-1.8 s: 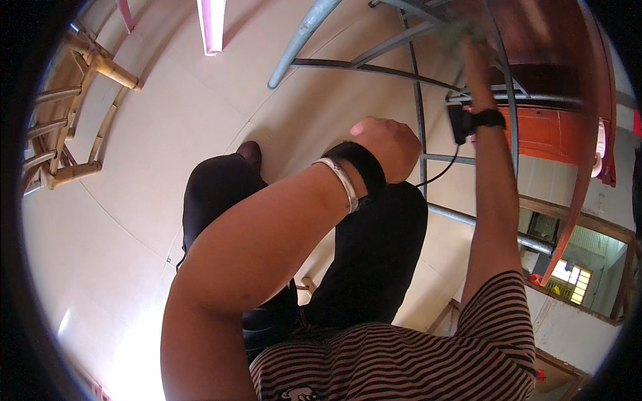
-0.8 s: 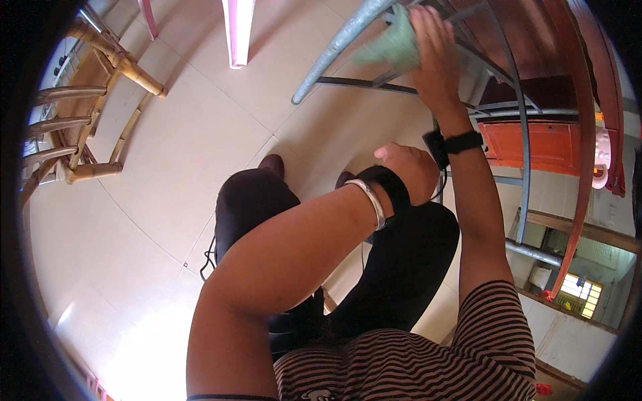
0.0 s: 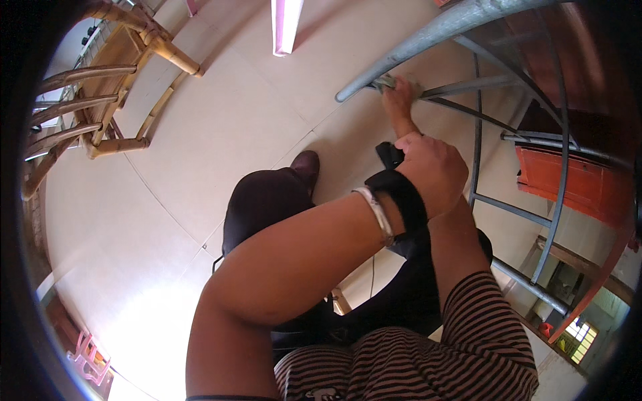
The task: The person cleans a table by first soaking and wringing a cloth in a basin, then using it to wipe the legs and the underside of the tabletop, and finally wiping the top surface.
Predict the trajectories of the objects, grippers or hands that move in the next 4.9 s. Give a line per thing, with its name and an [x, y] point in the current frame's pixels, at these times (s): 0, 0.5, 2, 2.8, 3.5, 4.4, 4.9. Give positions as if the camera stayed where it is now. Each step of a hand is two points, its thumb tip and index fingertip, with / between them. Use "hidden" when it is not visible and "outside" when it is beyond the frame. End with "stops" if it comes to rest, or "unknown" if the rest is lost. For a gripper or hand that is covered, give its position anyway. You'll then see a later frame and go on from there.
green cloth: [393, 85] [434, 136] [389, 70] [376, 104] [417, 57] [422, 83] [366, 81]
left hand: [433, 178]/[432, 175] [430, 210]/[428, 202] [504, 200]/[519, 194] [509, 140]/[534, 58] [543, 230]/[598, 212] [543, 227]/[572, 178] [476, 246]/[487, 184]
right hand: [382, 87]/[389, 76] [421, 139]/[434, 132] [371, 85]/[367, 60] [441, 87]/[444, 79] [473, 54]/[478, 51] [446, 74]/[448, 62] [351, 92]/[350, 87]

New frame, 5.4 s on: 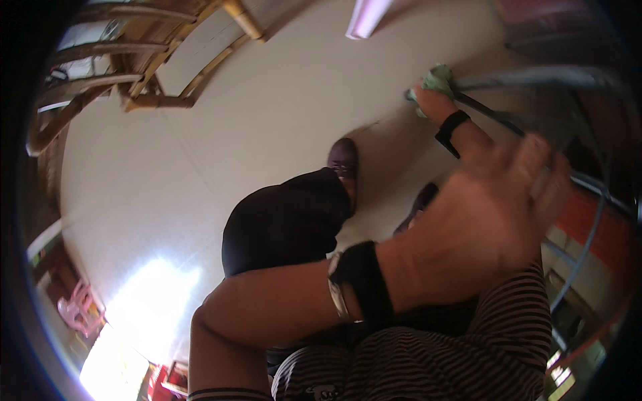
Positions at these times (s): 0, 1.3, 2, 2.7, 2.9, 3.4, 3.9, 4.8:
green cloth: [435, 82] [535, 313] [534, 298] [519, 351] hidden [570, 352] [573, 337] outside
wooden folding table with metal legs: [607, 140] [627, 245] [617, 237] [571, 350] [570, 342] [572, 328] [571, 328] [596, 317]
left hand: [532, 208]/[547, 167] [565, 29]/[552, 6] [519, 131]/[515, 93] [469, 344]/[480, 336] [472, 339]/[482, 329] [459, 328]/[467, 319] [452, 330]/[464, 319] [475, 337]/[483, 329]
right hand: [425, 100]/[425, 90] [543, 322]/[548, 317] [551, 306]/[554, 301] [522, 364]/[527, 360] unknown

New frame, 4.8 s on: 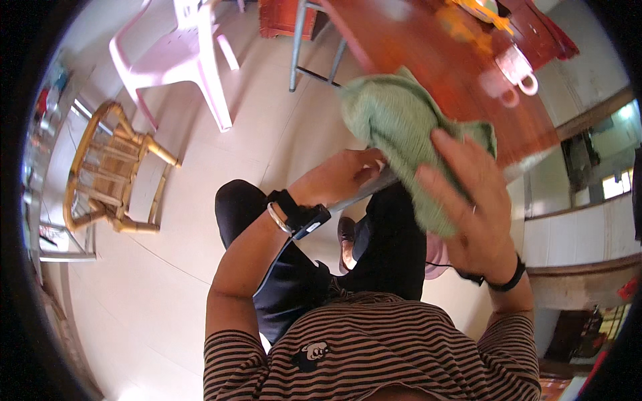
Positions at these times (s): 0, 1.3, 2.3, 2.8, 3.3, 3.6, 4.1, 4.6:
green cloth: [411, 135] [414, 167] [493, 195] [487, 194] [487, 196] [486, 195] [494, 213] [454, 171]
wooden folding table with metal legs: [446, 60] [469, 90] [498, 102] [479, 101] [463, 73] [456, 82] [437, 94] [421, 85]
left hand: [374, 175]/[377, 168] [326, 163]/[327, 168] [309, 184]/[312, 187] [334, 43]/[324, 29] [340, 27]/[331, 22] [320, 39]/[314, 38] [279, 76]/[277, 59] [244, 94]/[242, 72]
right hand: [432, 215]/[416, 176] [408, 202]/[402, 188] [483, 202]/[496, 187] [484, 199]/[493, 187] [484, 201]/[493, 188] [482, 203]/[491, 189] [479, 196]/[488, 187] [428, 175]/[430, 170]

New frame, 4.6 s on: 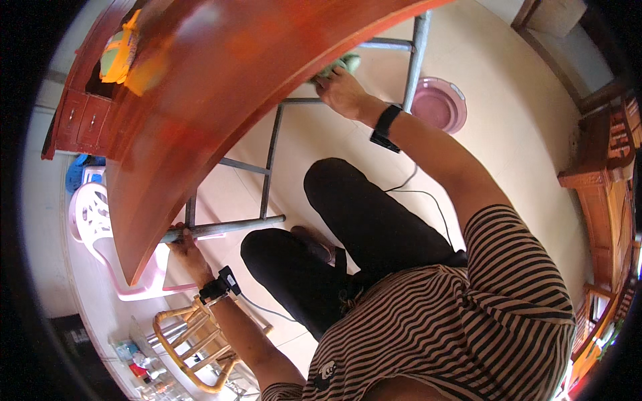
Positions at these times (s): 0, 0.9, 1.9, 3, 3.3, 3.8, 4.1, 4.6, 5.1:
green cloth: [339, 66] [415, 102] [366, 148] [402, 123] [398, 105] [448, 159] [385, 143] [333, 165] [480, 159]
wooden folding table with metal legs: [221, 85] outside stops
left hand: [185, 232]/[170, 225] [199, 176]/[142, 157] [274, 99]/[213, 106] [270, 78]/[232, 126] [260, 77]/[230, 125] [271, 76]/[237, 120] [245, 80]/[220, 127] [272, 73]/[239, 101] [282, 82]/[233, 94]
right hand: [329, 96]/[325, 91] [395, 102]/[414, 97] [352, 158]/[347, 149] [407, 124]/[402, 116] [406, 125]/[404, 112] [417, 167]/[431, 157] [365, 153]/[364, 141] [336, 188]/[329, 185] [462, 165]/[473, 158]

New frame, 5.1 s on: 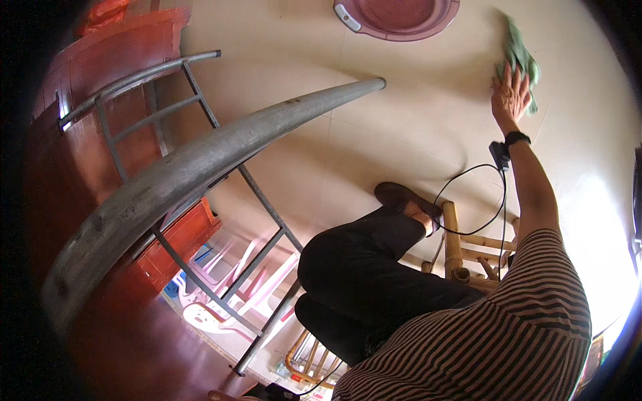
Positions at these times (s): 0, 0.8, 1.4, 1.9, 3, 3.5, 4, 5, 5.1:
green cloth: [519, 60] [545, 81] [494, 43] [409, 3] [409, 3] [454, 112] [463, 138] [477, 124] [472, 118]
pink plastic basin: [397, 8] [397, 8] [397, 8] outside [461, 113] stops
left hand: [210, 394]/[208, 397] [212, 389]/[200, 395] [212, 382]/[188, 390] [215, 383]/[202, 392] outside/[474, 400] [437, 140]/[428, 126] [443, 120]/[434, 118] [490, 126]/[478, 115] [495, 131]/[474, 123]
right hand: [496, 78]/[508, 62] [518, 93]/[536, 81] [523, 52]/[515, 44] [420, 62]/[411, 31] [472, 163]/[462, 145] [460, 135]/[452, 124] [473, 142]/[467, 132] [467, 161]/[454, 133] [458, 161]/[449, 130]

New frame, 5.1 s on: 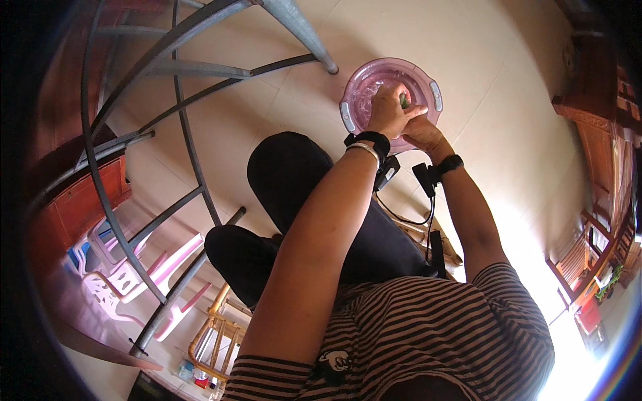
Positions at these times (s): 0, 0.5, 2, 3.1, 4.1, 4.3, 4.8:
green cloth: [404, 101] hidden [386, 94] outside [149, 148] [167, 82] [135, 149]
left hand: [422, 108]/[407, 102] [413, 85]/[402, 95] [376, 96]/[377, 92] [222, 270]/[206, 266] [217, 282]/[210, 277] [222, 285]/[214, 279] [215, 269]/[212, 264]
right hand: [388, 129]/[383, 108] [380, 120]/[384, 106] [411, 116]/[407, 110] [220, 39]/outside [146, 224]/[137, 232] [116, 176]/[113, 173] [154, 242]/[141, 238]

